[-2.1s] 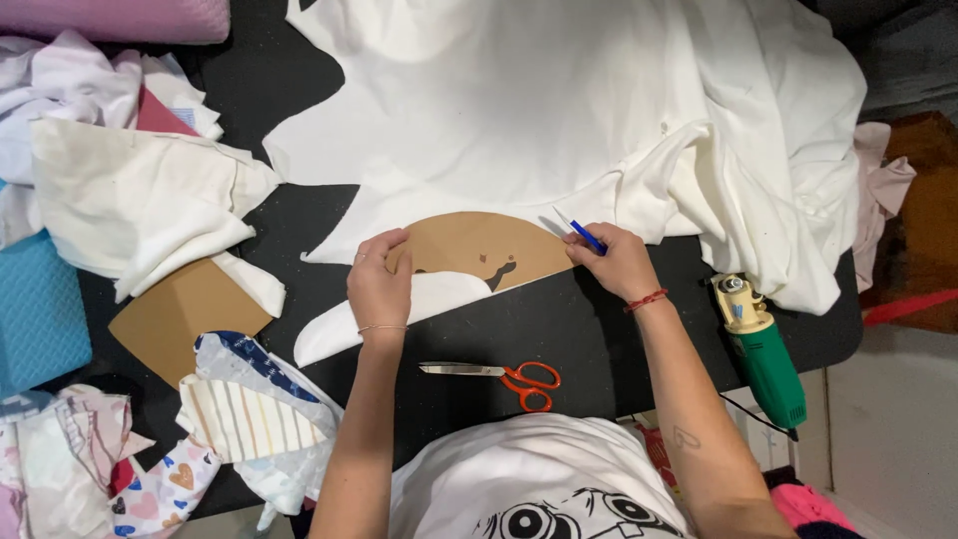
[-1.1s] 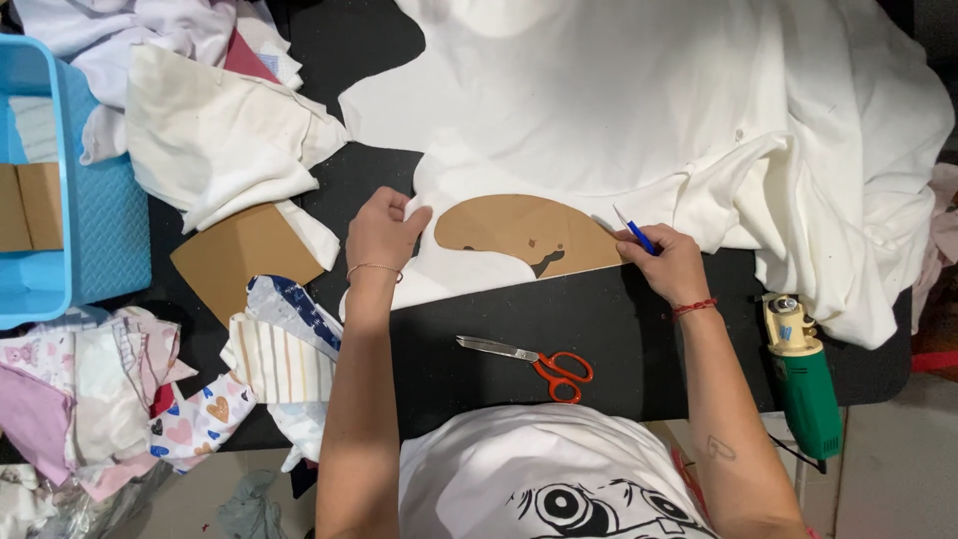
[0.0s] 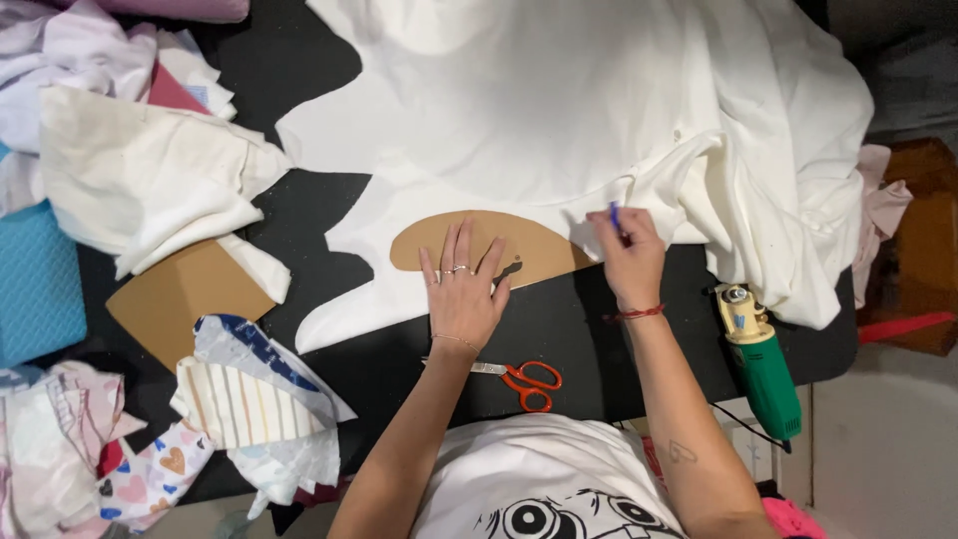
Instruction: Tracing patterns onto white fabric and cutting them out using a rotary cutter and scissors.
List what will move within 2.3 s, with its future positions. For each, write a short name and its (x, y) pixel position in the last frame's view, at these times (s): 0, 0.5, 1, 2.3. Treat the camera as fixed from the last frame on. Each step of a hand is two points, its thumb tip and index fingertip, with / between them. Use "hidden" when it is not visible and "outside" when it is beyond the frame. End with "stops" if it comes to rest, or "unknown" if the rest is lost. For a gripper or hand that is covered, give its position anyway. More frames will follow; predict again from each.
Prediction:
blue pen: (615, 216) (435, 227) (464, 207) (448, 270)
left hand: (508, 277)/(500, 239) (506, 280)/(493, 249) (504, 278)/(492, 240) (402, 242)/(425, 245)
right hand: (597, 220)/(593, 217) (414, 249)/(414, 236) (441, 219)/(444, 208) (432, 277)/(424, 266)

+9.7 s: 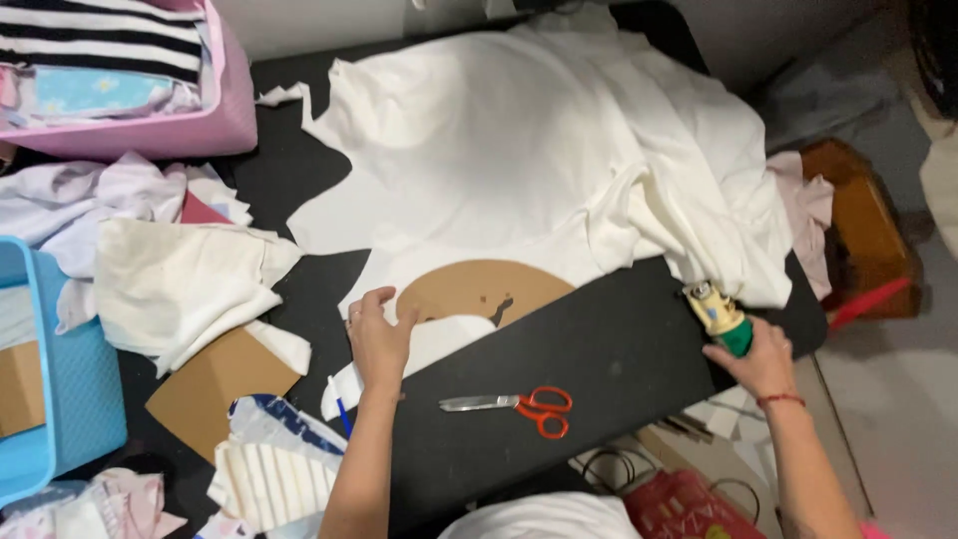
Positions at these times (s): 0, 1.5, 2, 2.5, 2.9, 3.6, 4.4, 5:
green electric rotary cutter: (728, 325) (596, 346) (652, 343) (649, 327) (642, 308) (639, 306) stops
left hand: (411, 307)/(391, 291) (497, 315)/(508, 307) (536, 309)/(545, 282) (547, 312)/(552, 282) stops
right hand: (709, 347)/(747, 316) (606, 375)/(612, 330) (652, 340)/(633, 342) (634, 344)/(639, 318) (616, 332)/(634, 285) (606, 324)/(631, 281) (609, 323)/(629, 280) (614, 322)/(623, 287)

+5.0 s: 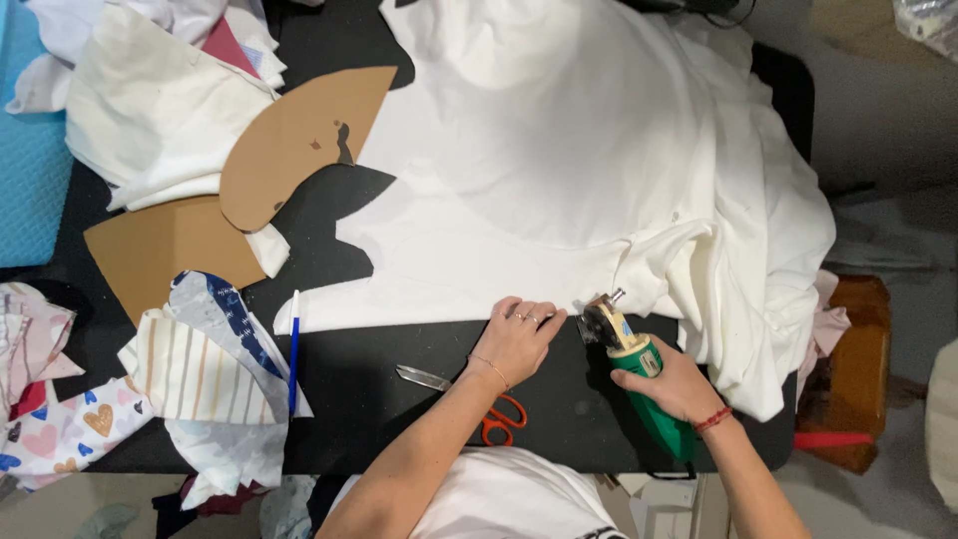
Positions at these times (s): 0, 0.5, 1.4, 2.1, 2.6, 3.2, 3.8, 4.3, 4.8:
green electric rotary cutter: (641, 370) (642, 366) (637, 343) (611, 291) (584, 255) (544, 223) (493, 202) (468, 195) (469, 196)
left hand: (548, 332)/(562, 314) (549, 333)/(563, 313) (549, 332)/(563, 314) (545, 327)/(559, 315) (377, 284)/(383, 266) (373, 278)/(365, 254) (378, 285)/(367, 294) stops
right hand: (605, 379)/(627, 345) (605, 374)/(629, 344) (602, 357)/(624, 323) (578, 318)/(597, 279) (562, 287)/(575, 253) (526, 263)/(536, 224) (482, 246)/(485, 201) (467, 238)/(457, 193) (472, 237)/(463, 192)

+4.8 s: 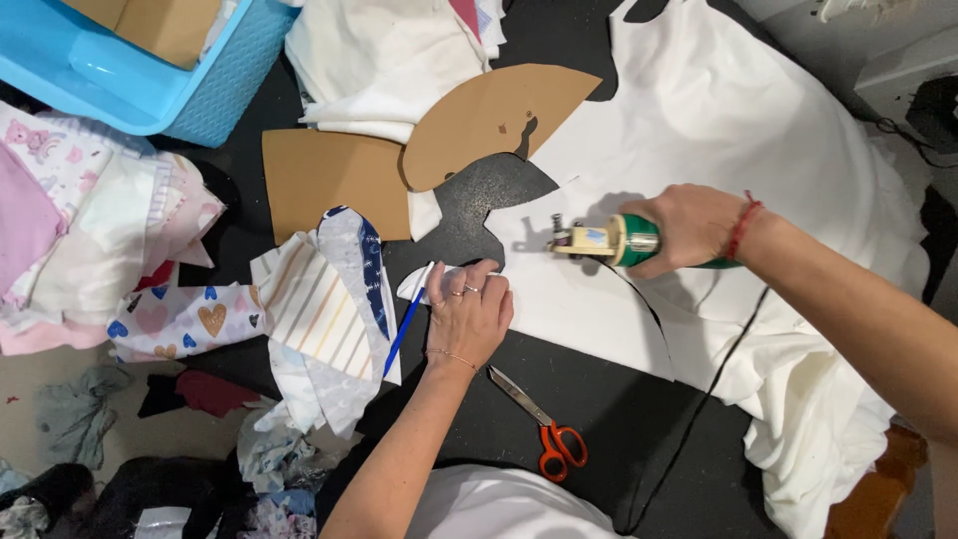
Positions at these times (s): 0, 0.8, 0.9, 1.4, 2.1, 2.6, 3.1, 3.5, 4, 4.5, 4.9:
green electric rotary cutter: (635, 241) (650, 443) (638, 465) (627, 442) (643, 399) (638, 361) (614, 340) (588, 343) (549, 348) (534, 364) (513, 362)
left hand: (506, 288)/(497, 290) (529, 318)/(548, 302) (547, 352)/(563, 329) (561, 385)/(573, 350) (564, 378)/(571, 352) (562, 376)/(571, 353) (516, 320)/(526, 314) (501, 301)/(505, 262) (497, 301)/(501, 258) (489, 284)/(507, 238) (479, 280)/(520, 236)
right hand: (628, 284)/(623, 233) (625, 453)/(637, 415) (614, 466)/(628, 435) (599, 431)/(614, 411) (599, 407)/(629, 372) (603, 386)/(627, 348) (581, 367)/(606, 333) (546, 357)/(582, 321) (500, 334)/(552, 320) (511, 336)/(530, 329) (497, 327)/(534, 347)

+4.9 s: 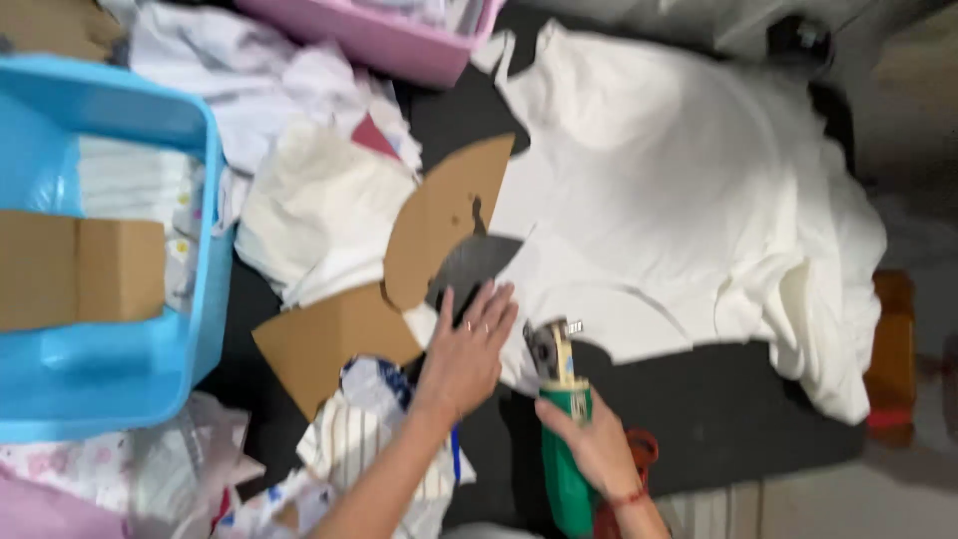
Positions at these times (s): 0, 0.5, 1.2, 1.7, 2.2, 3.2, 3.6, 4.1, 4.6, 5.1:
green electric rotary cutter: (564, 416) (534, 393) (555, 392) (746, 439) (766, 427) (819, 506) stops
curved white fabric cutout: (617, 317) (617, 317) (617, 317) (676, 352) (683, 401) (624, 490) (624, 490) (653, 424) (619, 520) outside
striped fabric piece: (367, 442) (367, 442) (367, 442) (367, 442) (367, 442) (432, 493) (532, 448) (538, 407) (512, 437) hidden
left hand: (498, 355)/(515, 303) (482, 346)/(506, 302) (482, 342)/(506, 297) (545, 334)/(551, 317) (608, 385)/(585, 370) outside/(545, 535) (484, 478)/(457, 446) (488, 462)/(464, 428) (477, 490)/(468, 462) (524, 533)/(531, 488)
right hand: (538, 396)/(572, 386) (502, 362)/(529, 379) (526, 373)/(535, 375) (721, 455)/(758, 442) (735, 434)/(792, 425) (476, 530)/(469, 518) (592, 463)/(583, 441) (597, 405)/(604, 374) (565, 476)/(570, 437) (530, 474)/(534, 452)

